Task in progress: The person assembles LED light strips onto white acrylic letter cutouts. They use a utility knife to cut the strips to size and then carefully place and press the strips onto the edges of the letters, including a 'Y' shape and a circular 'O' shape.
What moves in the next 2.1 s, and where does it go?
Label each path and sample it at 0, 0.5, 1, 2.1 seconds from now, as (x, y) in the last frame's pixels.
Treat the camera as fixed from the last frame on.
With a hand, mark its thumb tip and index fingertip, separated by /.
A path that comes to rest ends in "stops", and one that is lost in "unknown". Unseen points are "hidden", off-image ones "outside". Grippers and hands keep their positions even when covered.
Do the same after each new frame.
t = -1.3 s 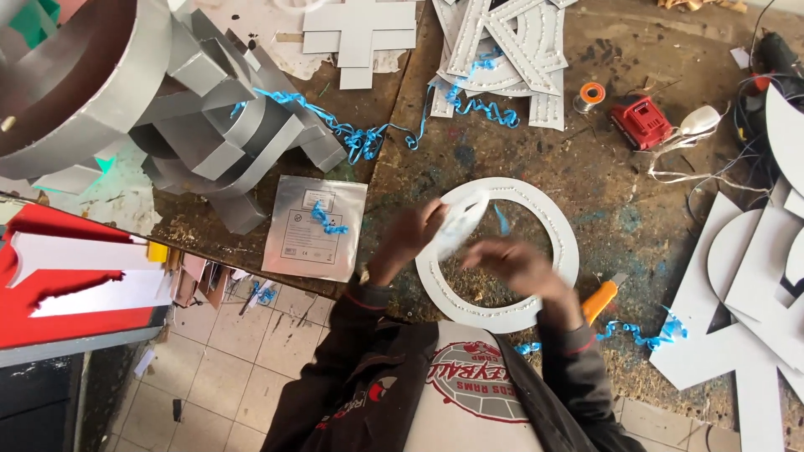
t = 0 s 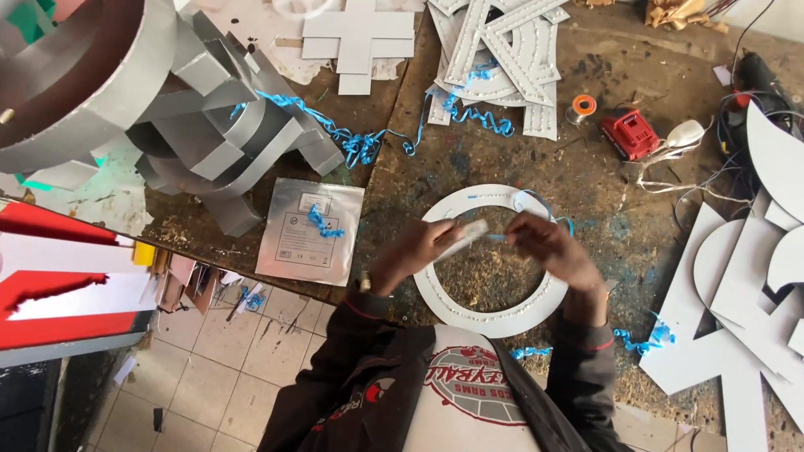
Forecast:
white plastic LED strip reel: (461, 237) (417, 195) (413, 181) (422, 189)
LED strip with blue backing: (499, 236) (508, 242) (507, 225) (512, 261)
left hand: (457, 233)/(453, 240) (377, 159)/(387, 177) (410, 180)/(404, 200) (373, 158)/(376, 186)
right hand: (511, 245)/(498, 236) (497, 277)/(488, 276) (606, 241)/(591, 244) (467, 267)/(453, 275)

